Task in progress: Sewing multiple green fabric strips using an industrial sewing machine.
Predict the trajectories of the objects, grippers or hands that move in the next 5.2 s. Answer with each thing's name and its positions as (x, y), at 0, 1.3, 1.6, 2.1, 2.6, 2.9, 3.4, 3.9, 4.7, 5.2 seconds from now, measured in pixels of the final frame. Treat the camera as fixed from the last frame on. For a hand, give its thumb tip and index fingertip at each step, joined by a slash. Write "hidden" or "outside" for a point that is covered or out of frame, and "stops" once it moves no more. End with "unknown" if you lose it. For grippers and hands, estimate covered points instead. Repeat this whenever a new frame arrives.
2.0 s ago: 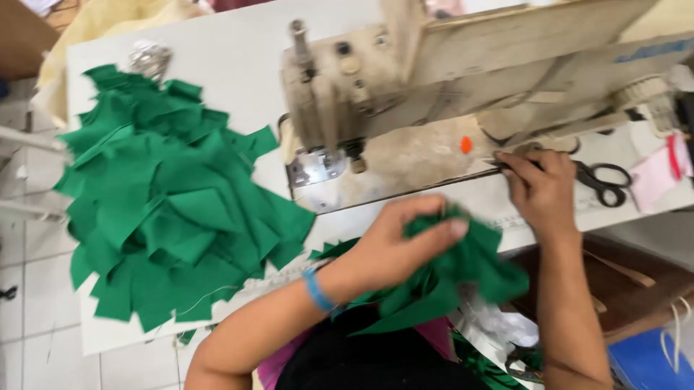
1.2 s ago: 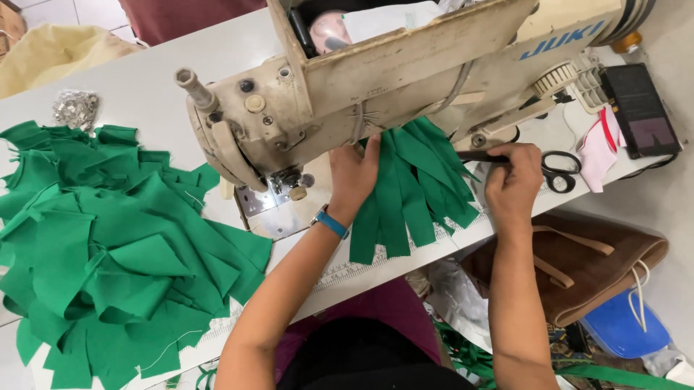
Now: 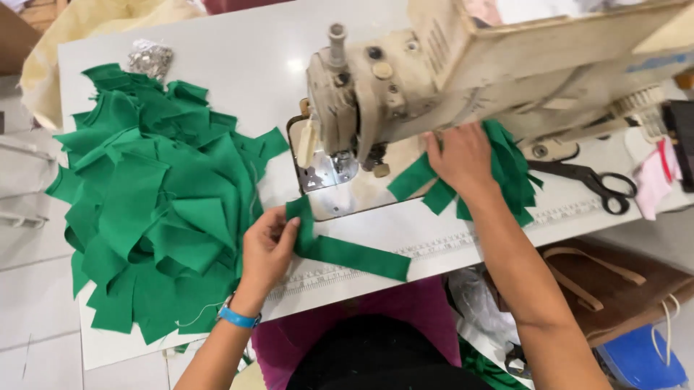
green fabric strip: (331, 250) (349, 250) (349, 251) (349, 252) (352, 247) (351, 246) (355, 250) (349, 251) (325, 254) (312, 252)
left hand: (297, 218)/(299, 213) (341, 199)/(342, 180) (332, 194)/(332, 189) (332, 195)/(336, 185) (332, 194)/(335, 180) (329, 185)/(337, 176) (331, 191)/(335, 185) (328, 197)/(333, 185) (333, 191)/(338, 188) (333, 191)/(335, 179)
right hand: (427, 139)/(440, 143) (347, 190)/(344, 187) (354, 185)/(347, 191) (345, 189)/(338, 177) (349, 188)/(343, 181) (348, 192)/(347, 182) (354, 196)/(349, 191) (348, 198)/(339, 193) (341, 196)/(345, 202) (352, 190)/(336, 181)

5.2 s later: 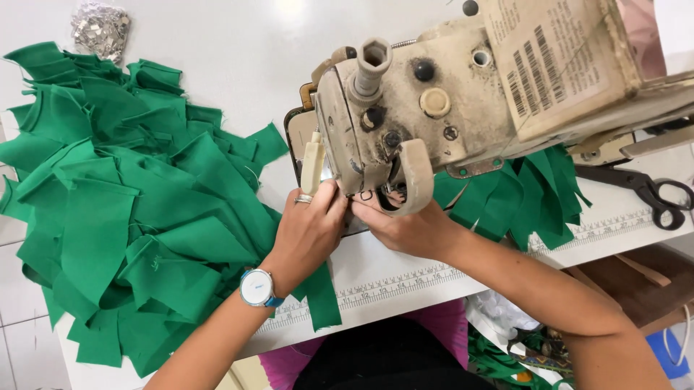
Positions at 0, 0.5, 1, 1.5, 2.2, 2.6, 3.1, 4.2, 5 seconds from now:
green fabric strip: (319, 284) (320, 284) (318, 287) (313, 288) (314, 270) (312, 258) (306, 248) (278, 209) (278, 209)
left hand: (342, 205)/(344, 190) (343, 202)/(347, 186) (342, 203)/(344, 192) (340, 204)/(346, 187) (335, 204)/(345, 187) (326, 186)/(334, 173) (310, 207)/(295, 200) (366, 262)/(381, 254) (372, 278)/(355, 249)
right hand: (366, 209)/(346, 199) (369, 212)/(346, 199) (366, 214)/(346, 202) (369, 214)/(345, 202) (372, 212)/(354, 200) (396, 195)/(390, 185) (454, 166)/(458, 168) (379, 271)/(369, 268) (373, 261)/(372, 250)

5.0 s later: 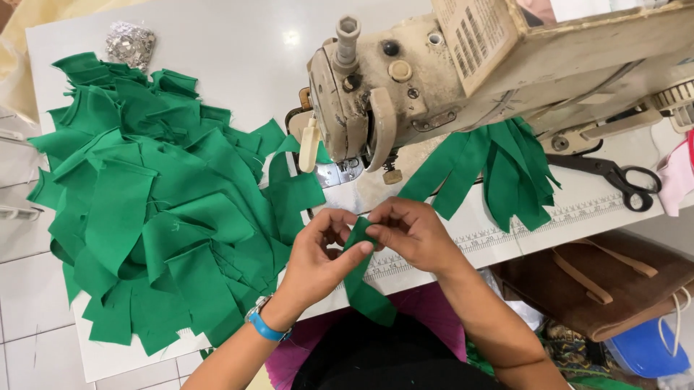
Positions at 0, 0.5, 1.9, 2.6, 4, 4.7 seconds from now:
green fabric strip: (360, 280) (365, 275) (367, 265) (372, 263) (319, 268) (320, 251)
left hand: (368, 244)/(353, 221) (348, 235)/(352, 226) (351, 222)/(358, 216) (354, 227)/(362, 220) (347, 204)/(346, 194) (337, 190)/(344, 182)
right hand: (369, 232)/(368, 223) (371, 240)/(364, 231) (368, 231)/(366, 211) (378, 224)/(373, 229) (359, 210)/(354, 210) (359, 203)/(343, 188)

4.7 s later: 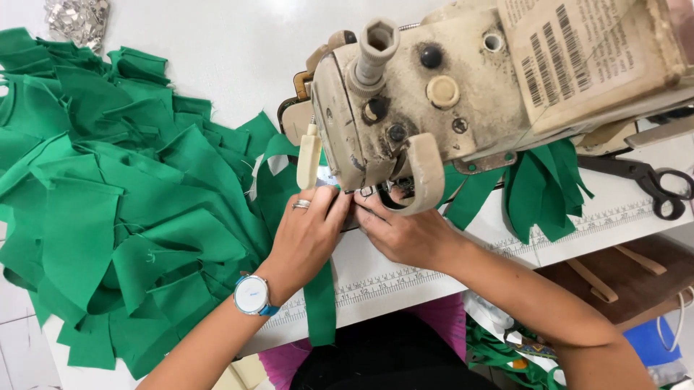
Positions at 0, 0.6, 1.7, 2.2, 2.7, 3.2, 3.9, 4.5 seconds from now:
green fabric strip: (320, 287) (319, 274) (311, 261) (312, 248) (295, 250) (289, 201) (286, 210) (286, 210)
green fabric strip: hidden hidden hidden hidden (421, 210) (388, 224) (381, 275) (394, 320)
left hand: (338, 203)/(345, 194) (334, 189)/(339, 182) (332, 195)/(340, 183) (321, 178)/(331, 172) (286, 165)/(293, 158) (316, 256)/(296, 244) (359, 290)/(360, 283) (373, 349)/(360, 284)
right hand: (363, 219)/(345, 203) (359, 208)/(342, 188) (371, 207)/(341, 181) (368, 208)/(340, 179) (422, 200)/(425, 181) (417, 276)/(384, 262) (434, 257)/(394, 225) (418, 266)/(415, 259)

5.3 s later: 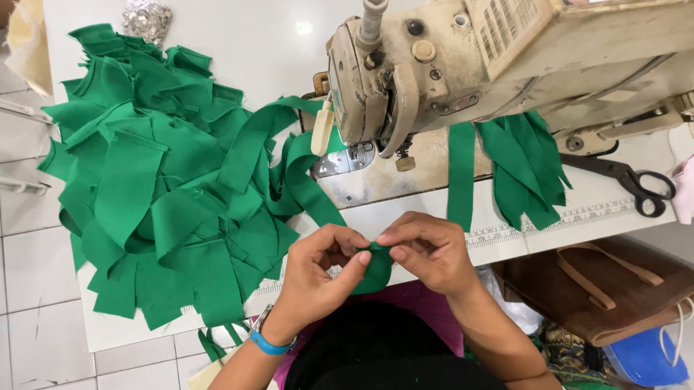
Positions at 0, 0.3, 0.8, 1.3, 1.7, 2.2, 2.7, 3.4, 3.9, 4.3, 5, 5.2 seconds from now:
green fabric strip: (372, 271) (369, 264) (371, 263) (364, 261) (373, 257) (369, 261) (361, 263) (328, 261) (309, 254) (304, 244) (305, 239) (301, 237)
left hand: (367, 253)/(366, 246) (360, 244)/(366, 229) (364, 245)/(370, 238) (356, 241)/(358, 226) (360, 231)/(366, 223) (356, 228)/(366, 223) (356, 238)/(362, 229) (361, 188)/(370, 179) (353, 190)/(354, 179) (348, 182)/(351, 173) (337, 173)/(348, 161) (339, 175)/(348, 164)
right hand: (392, 251)/(382, 242) (382, 239)/(375, 222) (383, 242)/(381, 239) (383, 243)/(375, 239) (386, 232)/(378, 222) (386, 232)/(380, 228) (384, 237)/(374, 237) (362, 210)/(363, 214) (368, 202)/(361, 199) (370, 189)/(358, 182) (372, 183)/(352, 171) (372, 185)/(350, 171)

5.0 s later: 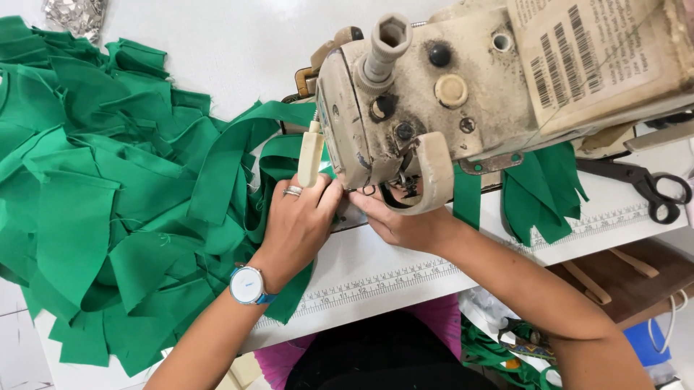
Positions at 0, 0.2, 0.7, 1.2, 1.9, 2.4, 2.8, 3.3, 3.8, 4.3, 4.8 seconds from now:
green fabric strip: (295, 284) (291, 284) (286, 282) (288, 270) (300, 237) stops
green fabric strip: (467, 198) (467, 198) (467, 198) (467, 198) (397, 229) (424, 303) (396, 340) (385, 336) stops
left hand: (328, 194)/(340, 179) (330, 198)/(340, 184) (334, 193)/(340, 184) (321, 178)/(333, 171) (356, 246)/(365, 235) (400, 310)/(399, 287) (403, 310)/(392, 276) (380, 276)/(381, 264) (377, 289)/(377, 276) (375, 282)/(385, 277) (373, 283)/(380, 279)
right hand: (369, 206)/(345, 194) (368, 209)/(343, 195) (372, 207)/(346, 196) (382, 202)/(355, 187) (399, 272)/(381, 266) (468, 350)/(437, 239) (389, 296)/(401, 277) (405, 278)/(394, 266) (403, 291)/(391, 284) (401, 283)/(392, 263) (400, 291)/(393, 291)

